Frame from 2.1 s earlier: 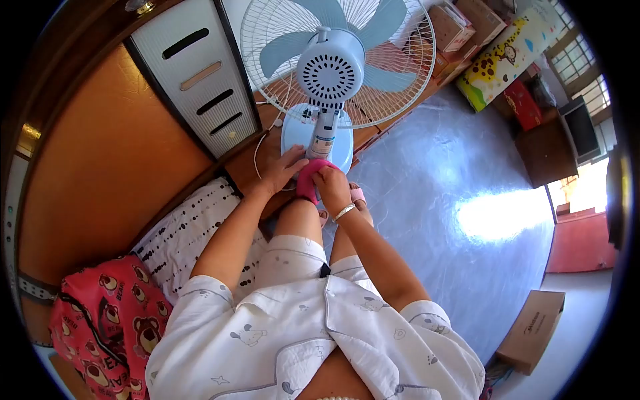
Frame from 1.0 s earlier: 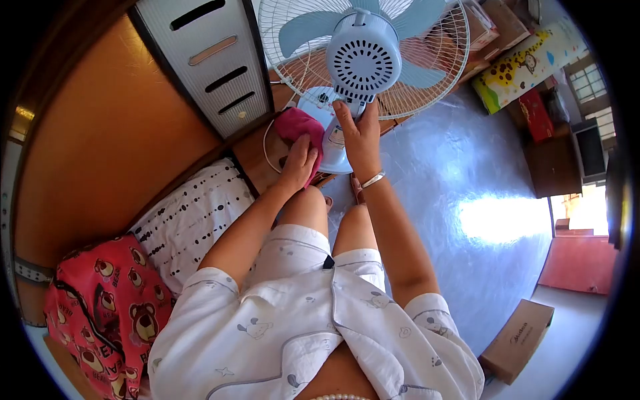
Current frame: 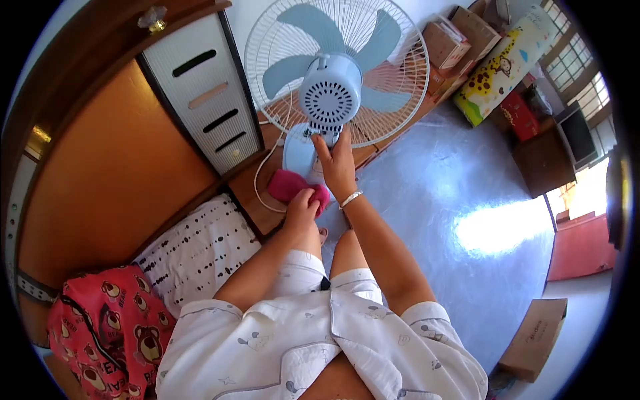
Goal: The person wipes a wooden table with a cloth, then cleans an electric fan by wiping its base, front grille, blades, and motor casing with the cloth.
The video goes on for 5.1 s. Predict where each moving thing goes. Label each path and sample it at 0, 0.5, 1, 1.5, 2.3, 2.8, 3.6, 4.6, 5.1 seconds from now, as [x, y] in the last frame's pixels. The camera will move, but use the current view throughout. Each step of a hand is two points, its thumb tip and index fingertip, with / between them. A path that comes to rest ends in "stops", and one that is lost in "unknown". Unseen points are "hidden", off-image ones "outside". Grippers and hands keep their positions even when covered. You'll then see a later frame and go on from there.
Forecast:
light blue electric fan: [330, 92] [330, 89] [328, 82] [338, 102] [335, 114] [323, 99] [333, 119] [362, 146] [354, 151]
pink and gray cloth: [296, 189] [332, 90] [313, 130] [293, 111] [303, 187] [319, 206] [358, 96] [418, 90] [411, 116]
left hand: [316, 199]/[315, 190] [361, 124]/[355, 84] [320, 152]/[329, 135] [283, 85]/[296, 86] [301, 167]/[300, 151] [310, 183]/[302, 173] [357, 143]/[332, 82] [374, 207]/[359, 143] [377, 217]/[356, 161]
right hand: [314, 135]/[335, 119] [317, 139]/[333, 117] [317, 142]/[327, 120] [323, 155]/[340, 144] [321, 173]/[347, 142] [329, 192]/[327, 169] [371, 100]/[376, 79] [442, 105]/[442, 81] [394, 142]/[390, 119]

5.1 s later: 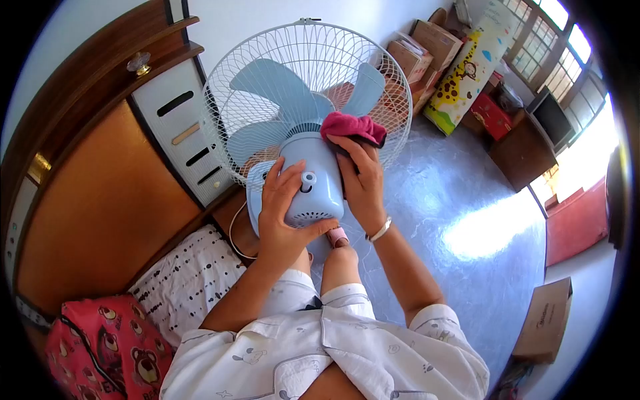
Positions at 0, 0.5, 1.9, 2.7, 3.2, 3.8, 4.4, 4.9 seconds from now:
light blue electric fan: [311, 168] [308, 180] [305, 173] [298, 183] [295, 181] [280, 194] [271, 193] [304, 198]
pink and gray cloth: [353, 130] [348, 149] [331, 177] [330, 177] [331, 86] [369, 90] [306, 111] [305, 49]
left hand: [334, 220]/[307, 174] [275, 218]/[283, 180] [312, 220]/[303, 198] [264, 160]/[308, 153] [267, 174]/[301, 164] [254, 195]/[289, 182] [247, 192]/[280, 181] [267, 202]/[304, 184]
right hand: [342, 155]/[334, 135] [331, 178]/[327, 158] [288, 238]/[297, 191] [301, 244]/[304, 192] [283, 126]/[307, 106] [345, 85]/[359, 68] [259, 136]/[271, 113] [266, 73]/[270, 54]

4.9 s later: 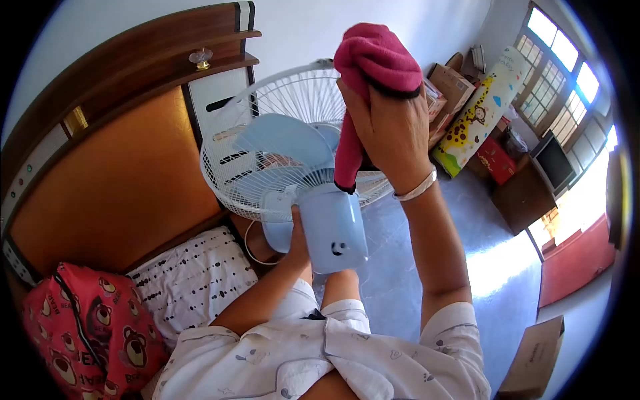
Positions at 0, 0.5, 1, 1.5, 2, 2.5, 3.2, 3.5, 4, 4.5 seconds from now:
light blue electric fan: [326, 208] [333, 205] [301, 208] [297, 250] [315, 286] [336, 260] [334, 184] [324, 169] [322, 172] [323, 160]
pink and gray cloth: [372, 80] [295, 174] [423, 170] [418, 182] [429, 202] [401, 185] [400, 129] [387, 151] [399, 177] [363, 177]
left hand: [296, 205]/[329, 194] [307, 206]/[319, 193] [290, 214]/[299, 203] [278, 249]/[286, 244] [247, 309]/[162, 268] [301, 209]/[280, 117] [322, 105]/[305, 50] [301, 88]/[293, 47] [319, 82]/[312, 50] [313, 80]/[300, 52]
right hand: [343, 90]/[347, 78] [315, 199]/[306, 191] [434, 156]/[434, 147] [370, 227]/[395, 176] [371, 244]/[397, 203] [359, 264]/[370, 209] [395, 121]/[396, 114] [383, 141]/[385, 138] [398, 164]/[405, 160] [355, 178]/[354, 176]

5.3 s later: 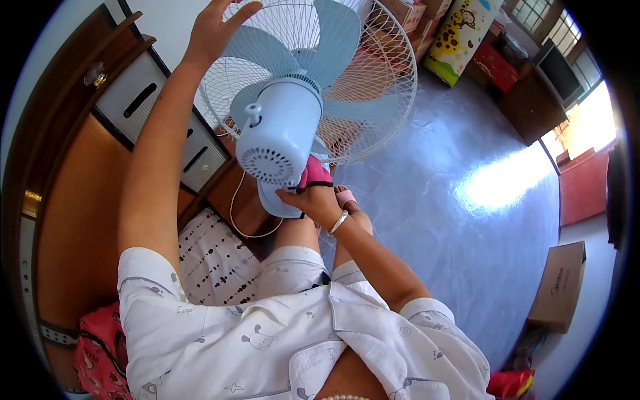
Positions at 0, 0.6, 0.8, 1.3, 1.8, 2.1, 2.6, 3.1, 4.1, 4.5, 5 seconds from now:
light blue electric fan: [282, 120] [269, 110] [269, 109] [286, 118] [287, 118] [286, 121] [304, 134] [347, 166] [297, 132] [280, 118] [277, 118]
pink and gray cloth: [314, 174] [307, 163] [308, 168] [385, 83] [352, 149] [338, 130] [322, 128] [349, 209] [271, 122] [312, 57] [275, 36]
left hand: [258, 6]/outside [274, 176]/[261, 158] [300, 169]/[287, 159] [305, 173]/[300, 159] [302, 175]/[294, 162] [307, 177]/[294, 163] [322, 191]/[305, 173] [337, 212]/[320, 195] [304, 184]/[287, 160] [292, 175]/[277, 157] [290, 177]/[275, 157]
right hand: [281, 189]/[290, 155] [277, 179]/[288, 146] [281, 188]/[290, 156] [351, 111]/[354, 91] [344, 148]/[344, 132] [317, 119]/[324, 103] [303, 171]/[303, 122] [327, 234]/[343, 181] [265, 141]/[259, 108] [320, 18]/[310, 14] [279, 50]/[269, 35]

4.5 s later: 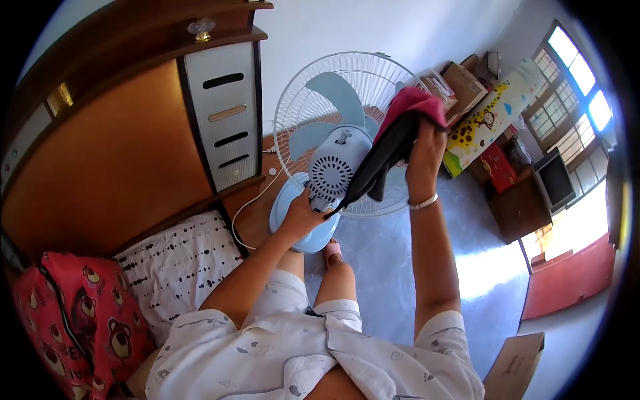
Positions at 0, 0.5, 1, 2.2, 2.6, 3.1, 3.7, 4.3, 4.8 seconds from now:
light blue electric fan: [338, 160] [336, 160] [333, 155] [323, 153] [328, 155] stops
pink and gray cloth: [402, 130] [373, 98] [385, 174] [347, 161] [314, 233] [316, 240] [328, 219] [324, 218] [322, 222]
left hand: [331, 211]/[321, 191] [329, 211]/[319, 190] [327, 205]/[318, 188] [328, 209]/[320, 187] [317, 210]/[316, 197] [324, 213]/[318, 193] [325, 213]/[313, 185] [303, 192]/[305, 185] [298, 179]/[297, 188]
right hand: [421, 108]/[412, 100] [371, 110]/[369, 95] [382, 179]/[380, 166] [322, 186]/[338, 160] [303, 251]/[302, 233] [318, 226]/[311, 225] [323, 224]/[320, 212] [311, 219]/[319, 204] [307, 221]/[321, 204]

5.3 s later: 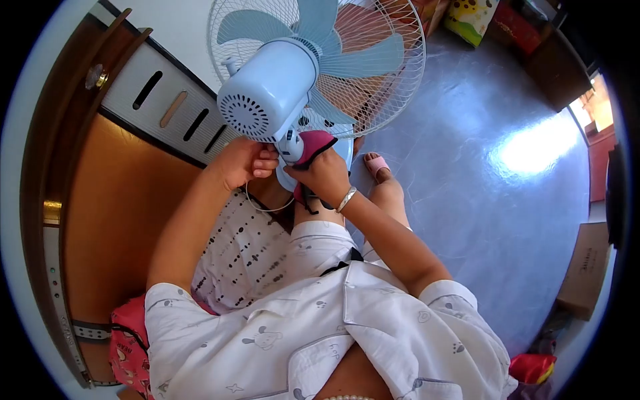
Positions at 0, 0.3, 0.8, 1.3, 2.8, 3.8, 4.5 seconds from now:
light blue electric fan: [272, 88] [269, 88] [272, 87] [270, 91] [275, 101] [270, 100] [274, 97]
pink and gray cloth: [314, 150] [314, 149] [315, 149] [328, 74] [253, 72] [242, 72] [245, 72]
left hand: [270, 129]/[267, 145] [270, 130]/[268, 145] [268, 130]/[270, 145] [268, 130]/[275, 138] [289, 146]/[291, 139] [278, 134]/[285, 136] [282, 133]/[285, 127]
right hand: [291, 168]/[301, 141] [292, 166]/[302, 139] [293, 167]/[302, 140] [277, 102]/[305, 83] [260, 125]/[251, 61] [251, 127]/[245, 60] [252, 127]/[247, 60]

